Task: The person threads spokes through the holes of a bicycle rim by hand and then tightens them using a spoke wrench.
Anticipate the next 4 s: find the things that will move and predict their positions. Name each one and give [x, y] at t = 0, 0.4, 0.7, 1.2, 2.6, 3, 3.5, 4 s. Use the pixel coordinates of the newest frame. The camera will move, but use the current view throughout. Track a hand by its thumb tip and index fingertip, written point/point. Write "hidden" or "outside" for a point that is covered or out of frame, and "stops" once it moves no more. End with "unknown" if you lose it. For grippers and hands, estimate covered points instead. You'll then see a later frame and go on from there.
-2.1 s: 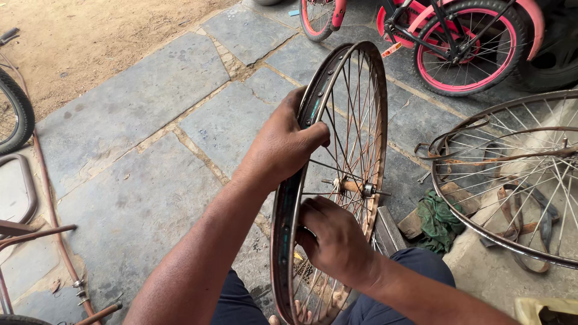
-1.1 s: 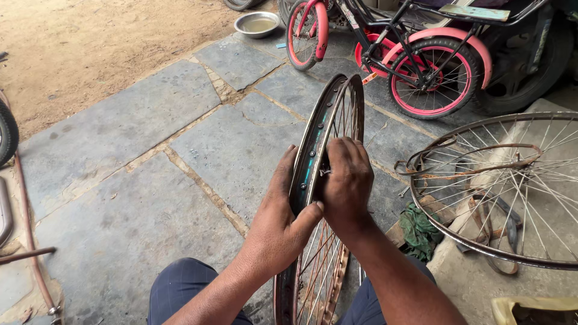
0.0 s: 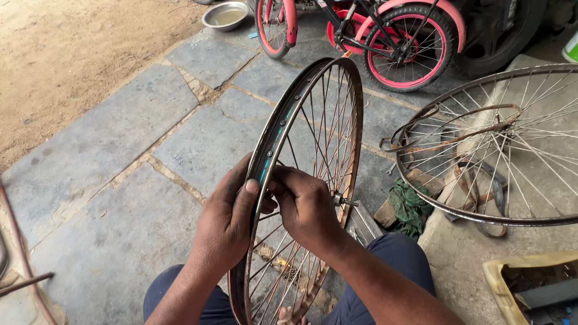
rusty spoked bicycle wheel rim: [302, 194] [294, 199] [290, 200] [287, 201] [297, 189] [301, 181] [311, 145] [281, 144]
left hand: [253, 185]/[257, 159] [251, 187]/[250, 160] [250, 185]/[249, 159] [248, 185]/[247, 160] [256, 174]/[263, 156] [264, 179]/[268, 155] [273, 179]/[274, 155] [260, 168]/[256, 148]
right hand: [280, 188]/[266, 178] [265, 202]/[262, 181] [273, 184]/[261, 180] [263, 197]/[262, 177] [289, 179]/[281, 175] [294, 175]/[287, 171] [306, 177]/[301, 150] [301, 176]/[304, 163]

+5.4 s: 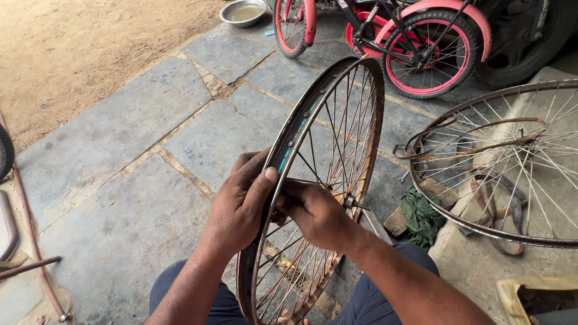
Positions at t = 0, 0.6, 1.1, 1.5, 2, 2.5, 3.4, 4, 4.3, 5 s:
rusty spoked bicycle wheel rim: [314, 194] [316, 193] [318, 193] [318, 198] [326, 196] [301, 208] [296, 206] [296, 207] [289, 204] [294, 203]
small metal spoke wrench: hidden hidden hidden hidden hidden [294, 188] [297, 183] [292, 199] [290, 206] hidden
left hand: [275, 167]/[279, 147] [281, 164]/[282, 145] [291, 158]/[290, 139] [286, 160]/[284, 143] [285, 195]/[290, 175] [268, 174]/[270, 161] [269, 166]/[267, 146] [266, 173]/[271, 154] [251, 206]/[256, 184] [258, 193]/[263, 174]
right hand: [277, 200]/[270, 204] [291, 210]/[280, 208] [292, 206]/[290, 200] [289, 203]/[282, 188] [327, 168]/[317, 167] [292, 193]/[285, 179] [278, 173]/[288, 168] [293, 177]/[286, 168] [292, 206]/[295, 197] [280, 211]/[274, 192]

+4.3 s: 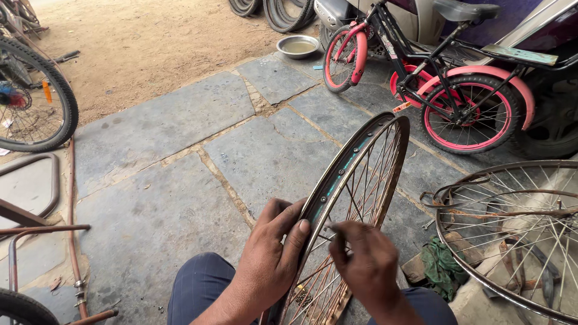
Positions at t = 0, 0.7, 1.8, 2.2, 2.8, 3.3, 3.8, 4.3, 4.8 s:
rusty spoked bicycle wheel rim: [341, 226] [341, 227] [356, 228] [369, 223] [363, 226] [353, 224] [342, 226] [346, 226] [348, 228]
small metal spoke wrench: [334, 228] hidden hidden hidden [372, 204] [344, 218] [345, 216] stops
left hand: [307, 220]/[311, 201] [315, 209]/[317, 193] [335, 196]/[338, 178] [334, 246]/[336, 214] [328, 224]/[329, 211] [321, 218]/[325, 205] [321, 203]/[320, 182] [323, 200]/[324, 181] [311, 222]/[315, 198]
right hand: [336, 229]/[341, 221] [324, 232]/[318, 212] [340, 217]/[338, 205] [373, 216]/[361, 210] [374, 209]/[380, 205] [340, 217]/[330, 209] [321, 213]/[338, 196] [321, 204]/[345, 203] [335, 211]/[340, 208]

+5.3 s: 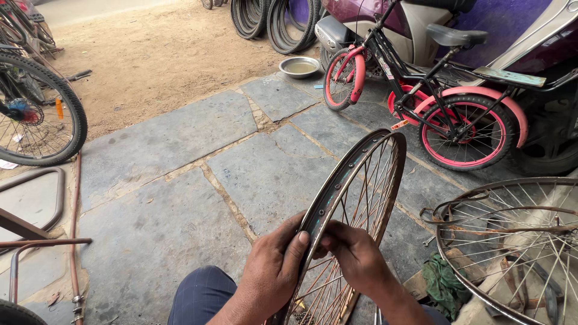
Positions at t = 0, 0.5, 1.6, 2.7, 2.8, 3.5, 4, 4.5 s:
rusty spoked bicycle wheel rim: [343, 239] [341, 236] [341, 236] [345, 231] [345, 229] [354, 229] [349, 232] [349, 227]
left hand: [306, 232]/[312, 215] [313, 215]/[313, 199] [318, 207]/[320, 194] [316, 218]/[317, 204] [318, 215]/[319, 201] [336, 204]/[335, 191] [331, 204]/[330, 190] [329, 203]/[326, 191]
right hand: [324, 237]/[311, 232] [327, 237]/[317, 224] [321, 229]/[315, 218] [323, 240]/[316, 220] [321, 248]/[315, 223] [338, 216]/[349, 209] [336, 235]/[335, 218] [330, 230]/[327, 221]

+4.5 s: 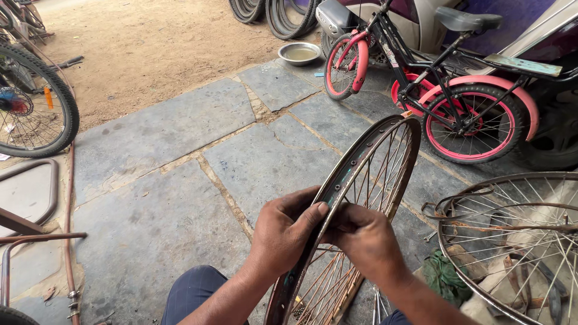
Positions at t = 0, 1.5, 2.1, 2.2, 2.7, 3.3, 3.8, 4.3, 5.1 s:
rusty spoked bicycle wheel rim: [345, 229] [342, 230] [351, 228] [354, 226] [336, 237] [334, 242] [329, 241] stops
small metal spoke wrench: hidden hidden hidden hidden hidden [337, 215] [328, 219] [319, 223] hidden
left hand: [324, 206]/[322, 191] [325, 193]/[324, 187] [329, 207]/[325, 191] [319, 239]/[318, 219] [320, 199]/[321, 192] [313, 202]/[313, 193] [308, 207]/[309, 196] [302, 205]/[303, 193] [303, 210]/[300, 196]
right hand: [325, 232]/[322, 221] [317, 251]/[323, 223] [332, 225]/[339, 212] [334, 220]/[338, 207] [342, 188]/[338, 186] [338, 218]/[344, 212] [325, 212]/[316, 208] [314, 223]/[314, 201] [314, 217]/[308, 208]

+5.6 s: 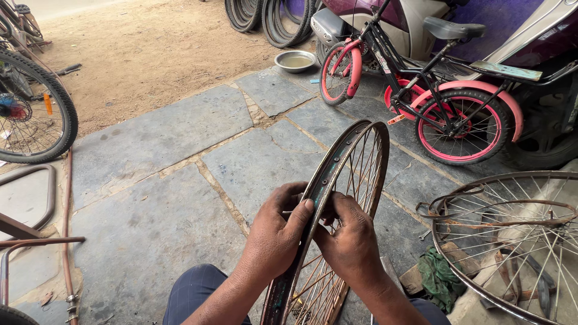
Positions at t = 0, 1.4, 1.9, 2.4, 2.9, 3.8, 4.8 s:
rusty spoked bicycle wheel rim: [328, 232] [337, 231] [337, 235] [324, 232] [329, 230] [341, 229] [339, 226]
small metal spoke wrench: hidden hidden [310, 263] [300, 243] [309, 236] [321, 226] hidden
left hand: [309, 203]/[307, 189] [300, 234]/[301, 214] [305, 221]/[304, 201] [290, 210]/[290, 196] [301, 204]/[302, 189] [319, 186]/[318, 173] [322, 181]/[319, 170]
right hand: [304, 218]/[317, 203] [331, 213]/[334, 212] [315, 257]/[311, 252] [303, 250]/[300, 241] [305, 231]/[295, 224] [313, 230]/[318, 225] [309, 239]/[301, 246]

